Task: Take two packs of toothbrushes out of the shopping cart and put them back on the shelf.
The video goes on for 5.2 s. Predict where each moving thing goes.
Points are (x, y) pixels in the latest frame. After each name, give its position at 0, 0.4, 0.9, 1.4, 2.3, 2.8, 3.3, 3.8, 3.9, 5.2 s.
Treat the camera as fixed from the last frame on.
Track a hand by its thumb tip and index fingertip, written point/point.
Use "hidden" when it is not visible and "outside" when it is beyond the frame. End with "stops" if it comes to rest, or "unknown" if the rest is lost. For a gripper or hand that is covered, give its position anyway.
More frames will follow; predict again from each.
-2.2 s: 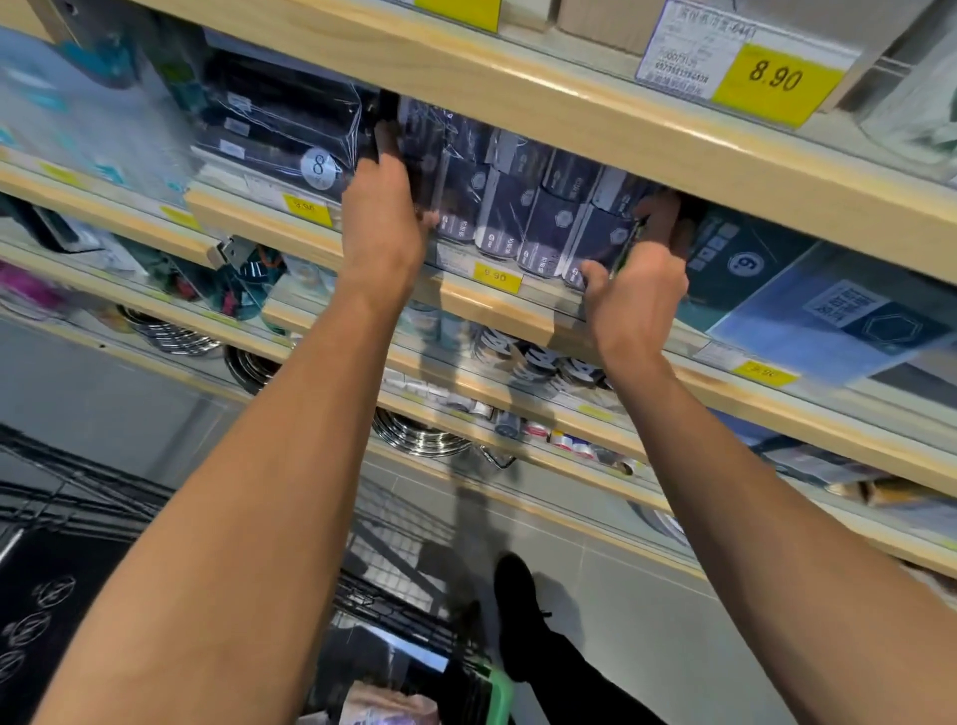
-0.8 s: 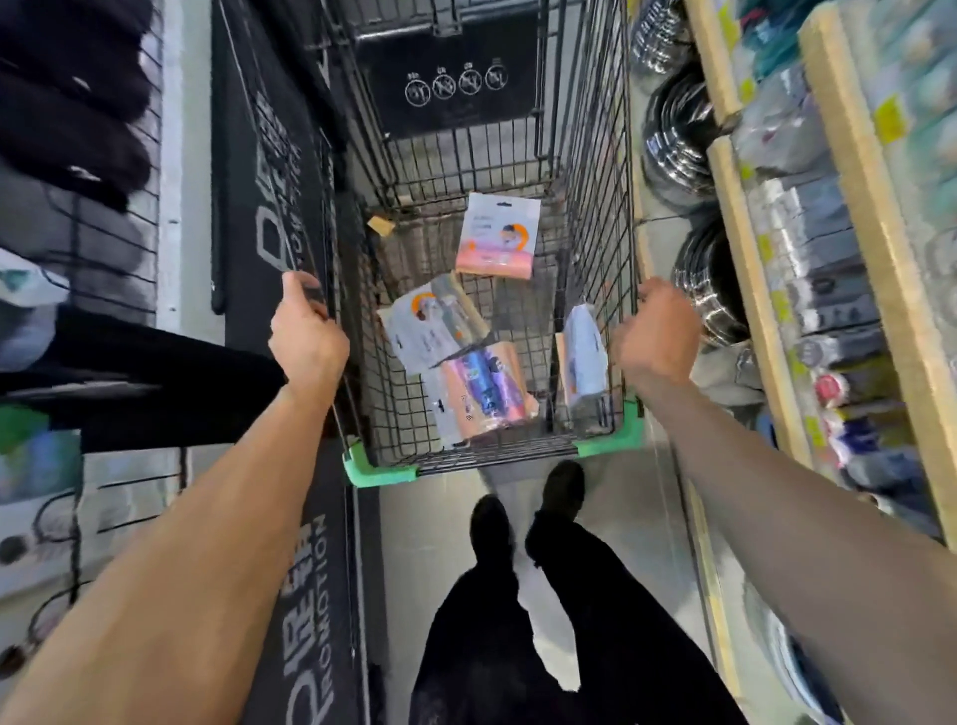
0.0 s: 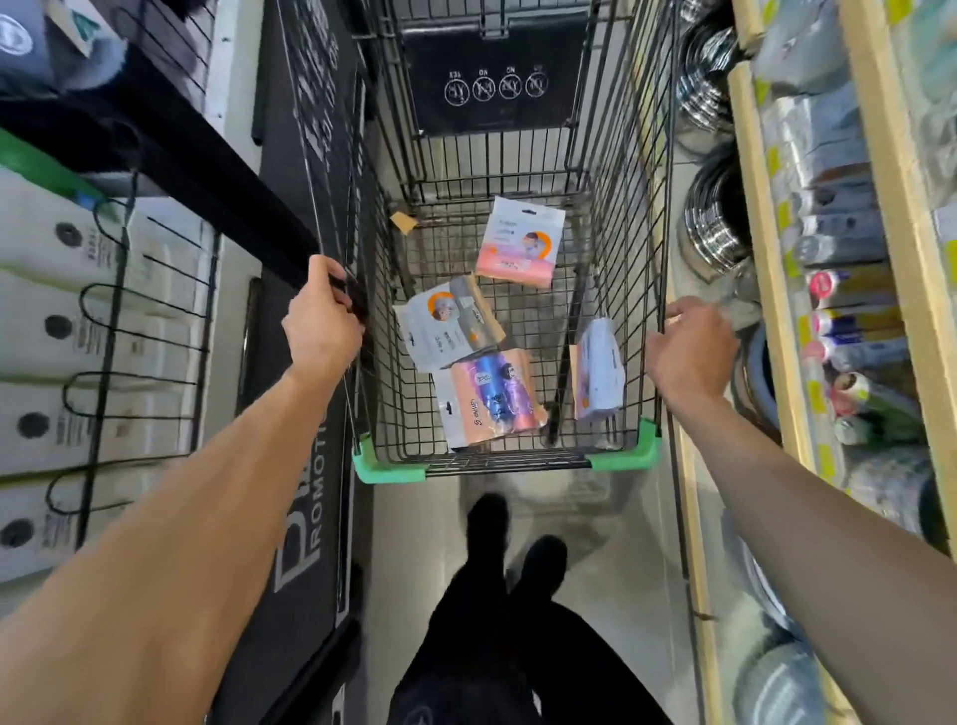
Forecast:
black wire shopping cart with green corners: (501, 239) (496, 335) (485, 405) (473, 432) stops
white and pink pack with cartoon child: (597, 371) (597, 371) (597, 371) (592, 600) (464, 531) (502, 426) (501, 425) (517, 415) (515, 414) outside
white and pink pack with cartoon child: (520, 242) (520, 242) (520, 242) (520, 242) (520, 242) (520, 242) (497, 323) (479, 384) (479, 381) (802, 537)
left hand: (330, 325)/(347, 283) (329, 463)/(340, 415) (598, 615)/(578, 510) (604, 578)/(587, 559) (457, 485)/(468, 476) (526, 462)/(503, 417) (487, 419)/(489, 400) (471, 407)/(468, 408) (470, 407)/(468, 400) (771, 622)/(835, 594)
right hand: (655, 335)/(671, 306) (664, 473)/(682, 444) (685, 570)/(677, 531) (608, 570)/(575, 527) (482, 554)/(487, 531) (490, 472)/(506, 442) (521, 441)/(531, 430) (535, 411)/(541, 424) (535, 412)/(536, 423) outside

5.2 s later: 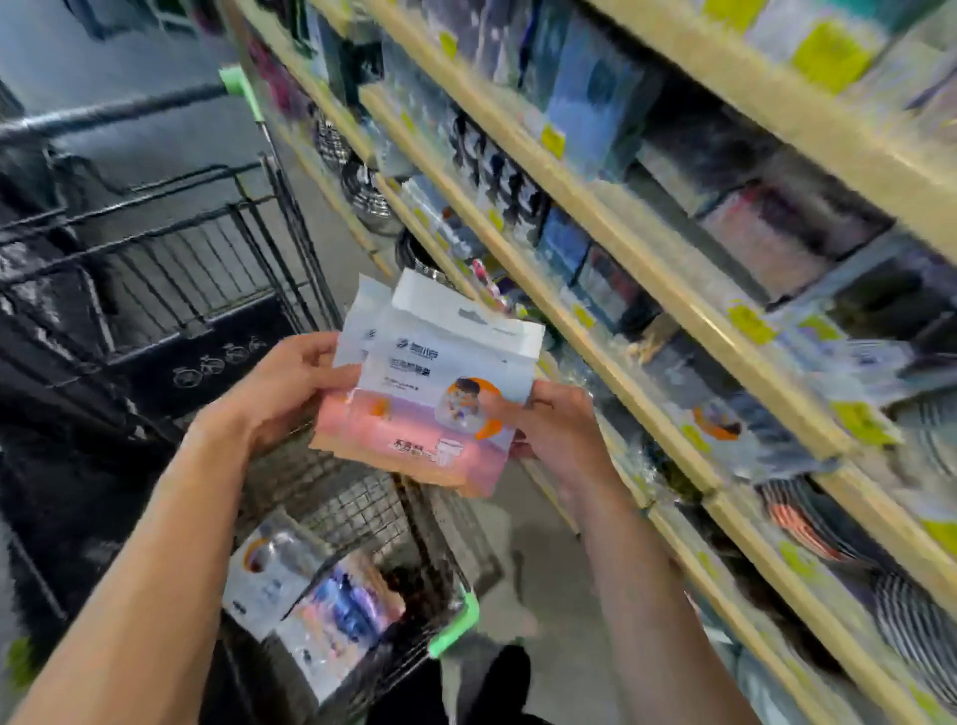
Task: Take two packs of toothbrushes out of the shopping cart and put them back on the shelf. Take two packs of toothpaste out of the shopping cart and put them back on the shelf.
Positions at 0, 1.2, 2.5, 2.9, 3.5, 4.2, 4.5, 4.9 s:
white and pink pack with cartoon child: (441, 389) (768, 304) (761, 215) (762, 218) (759, 212) hidden hidden hidden
white and pink pack with cartoon child: (359, 336) (750, 246) hidden hidden hidden hidden hidden hidden
peach pack with blue and purple rolls: (341, 617) (341, 617) (341, 617) (341, 617) (341, 617) (341, 617) (340, 593) (350, 598)
left hand: (362, 379)/(379, 350) (734, 224)/(735, 204) (725, 216)/(692, 223) (734, 207)/(696, 211) (625, 200)/(622, 196) (245, 506)/(255, 508) (297, 605)/(293, 612) (323, 621)/(313, 633)
right hand: (477, 400)/(481, 398) (785, 351)/(790, 350) (794, 250)/(807, 288) (787, 254)/(813, 291) (615, 270)/(623, 278) (335, 510)/(339, 511) (361, 573)/(371, 567) (357, 569)/(351, 552)

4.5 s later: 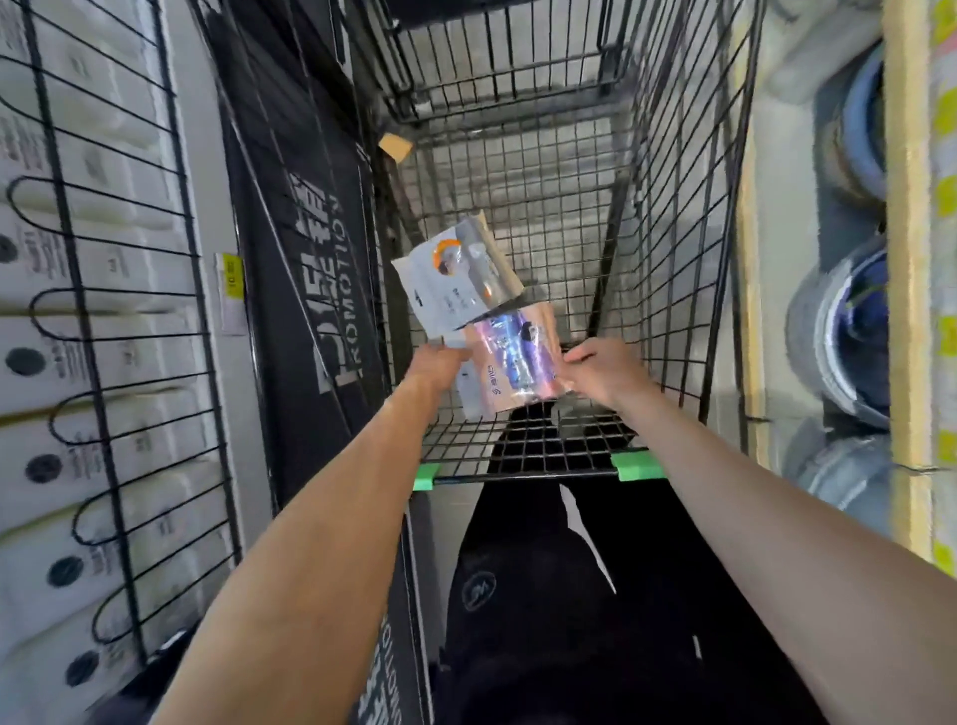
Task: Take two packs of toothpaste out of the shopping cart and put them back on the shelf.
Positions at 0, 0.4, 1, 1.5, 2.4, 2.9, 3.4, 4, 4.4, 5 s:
peach pack with blue and purple rolls: (508, 359) (515, 365) (501, 317) (561, 249) (590, 248) (586, 258) (587, 254) (578, 252) (546, 188) outside
white and grey pack with orange circle: (456, 275) (456, 275) (456, 275) (447, 275) (455, 246) (454, 240) (454, 234) (443, 205) (409, 157) outside
left hand: (471, 355)/(462, 355) (482, 373)/(467, 374) (463, 289)/(466, 282) (459, 293)/(470, 312) (463, 245)/(479, 271) unknown
right hand: (553, 365)/(562, 361) (541, 350)/(539, 328) (518, 321)/(509, 285) (554, 256)/(568, 238) (581, 252)/(597, 239) (580, 261)/(596, 246) (577, 261)/(595, 243) (575, 257)/(597, 249) (555, 201)/(579, 184) outside

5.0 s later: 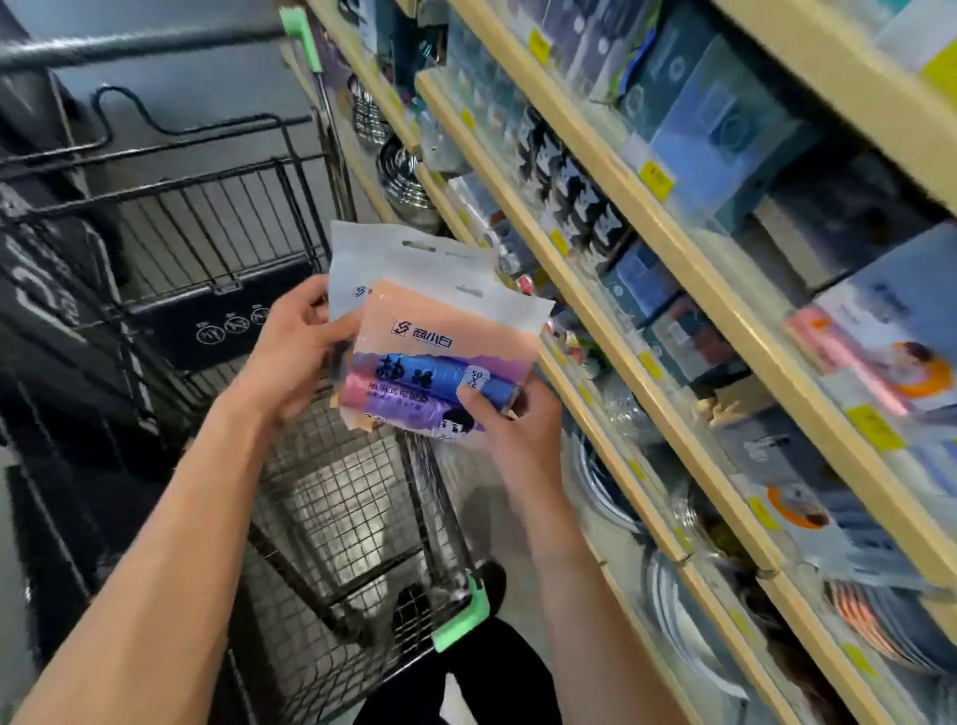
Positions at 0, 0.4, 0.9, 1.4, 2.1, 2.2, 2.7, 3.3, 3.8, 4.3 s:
peach pack with blue and purple rolls: (441, 351) (708, 269) (823, 260) (816, 215) (804, 211) (804, 208) (809, 212) (797, 210) stops
white and grey pack with orange circle: (366, 269) (666, 168) (806, 158) hidden hidden hidden hidden hidden hidden hidden
left hand: (365, 312)/(369, 288) (635, 211)/(643, 180) (778, 187)/(753, 183) (728, 167)/(723, 161) (759, 188)/(746, 172) (757, 193)/(748, 167) (765, 211)/(744, 176) (757, 199)/(731, 175) (839, 311)/(827, 302) outside
right hand: (461, 392)/(479, 369) (712, 311)/(735, 301) (803, 289)/(834, 297) (843, 217)/(841, 259) (835, 225)/(878, 262) (849, 237)/(885, 257) (818, 256)/(856, 258) (805, 260)/(836, 267) (876, 360)/(878, 371) outside

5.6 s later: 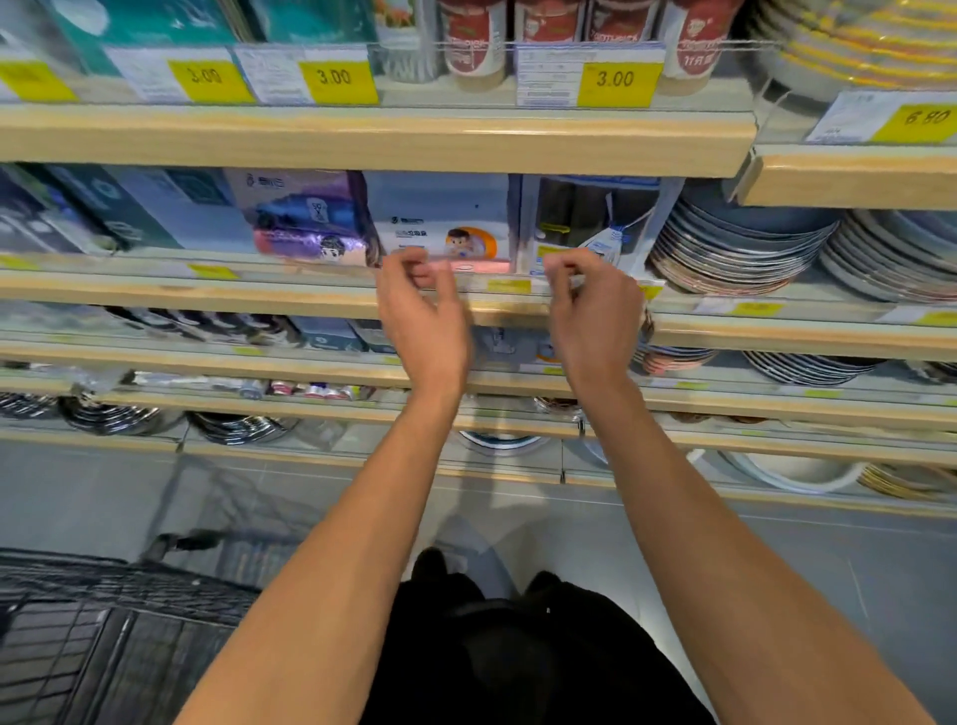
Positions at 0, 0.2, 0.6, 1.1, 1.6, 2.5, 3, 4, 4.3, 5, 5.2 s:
peach pack with blue and purple rolls: (302, 218) (302, 218) (302, 218) (302, 218) (302, 218) (334, 214) (352, 218) stops
teal and blue flat pack: (157, 208) (157, 208) (157, 208) (157, 208) (157, 208) (157, 208) (157, 208) (157, 208) (157, 208) (186, 211) (173, 216)
left hand: (442, 262)/(429, 255) (389, 232)/(378, 237) (373, 204)/(381, 245) (376, 214)/(379, 211) (318, 220)/(315, 247) (290, 240)/(269, 237) (268, 246)/(252, 232) (28, 307)/(40, 314) (89, 206)/(76, 205) (95, 194)/(125, 228) (81, 190)/(85, 214)
right hand: (557, 245)/(548, 266) (496, 237)/(511, 239) (483, 207)/(504, 246) (512, 220)/(525, 230) (419, 248)/(426, 260) (380, 262)/(377, 254) (341, 254)/(343, 254) (99, 328)/(98, 331) (168, 237)/(223, 217) (215, 210)/(220, 233) (228, 213)/(243, 235)

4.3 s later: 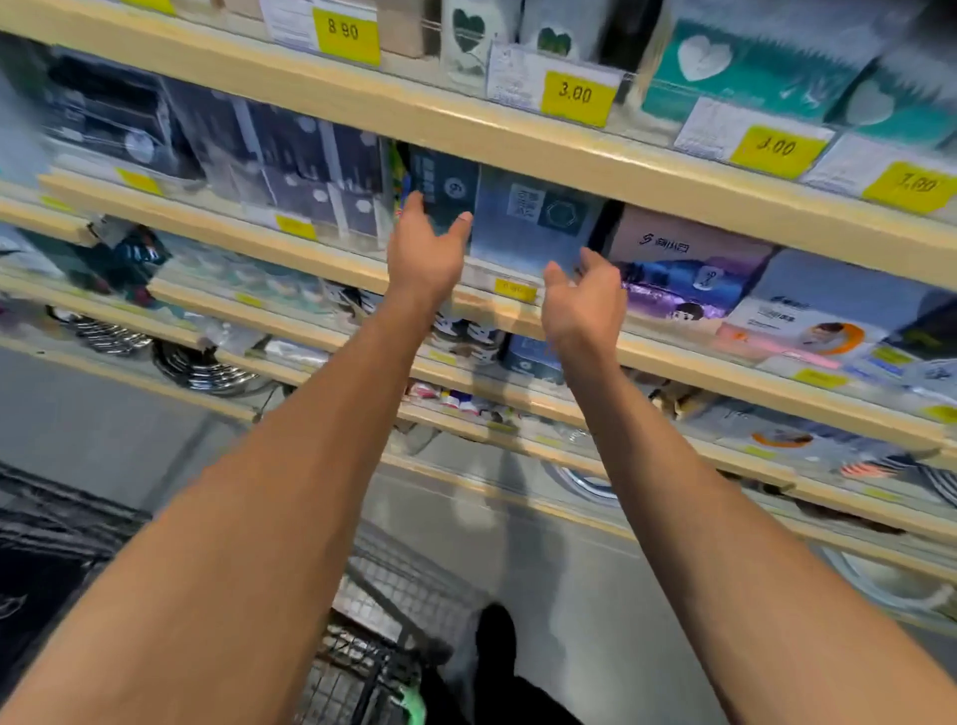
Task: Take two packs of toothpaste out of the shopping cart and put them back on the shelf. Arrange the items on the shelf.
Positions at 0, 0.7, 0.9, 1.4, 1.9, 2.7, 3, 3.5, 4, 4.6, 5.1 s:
black wire shopping cart with green corners: (82, 576) (82, 576) (82, 576) (82, 576) (91, 724) (6, 693) outside outside outside stops
left hand: (472, 209)/(424, 196) (449, 191)/(438, 224) (456, 188)/(421, 205) (368, 327)/(373, 329) outside outside outside outside outside outside (182, 114)/(170, 136)
right hand: (552, 261)/(588, 249) (578, 239)/(569, 262) (602, 248)/(589, 269) (456, 338)/(453, 346) (292, 671)/(320, 663) (207, 602)/(206, 610) (89, 574)/(95, 558) outside outside (72, 172)/(95, 179) (300, 163)/(374, 171)

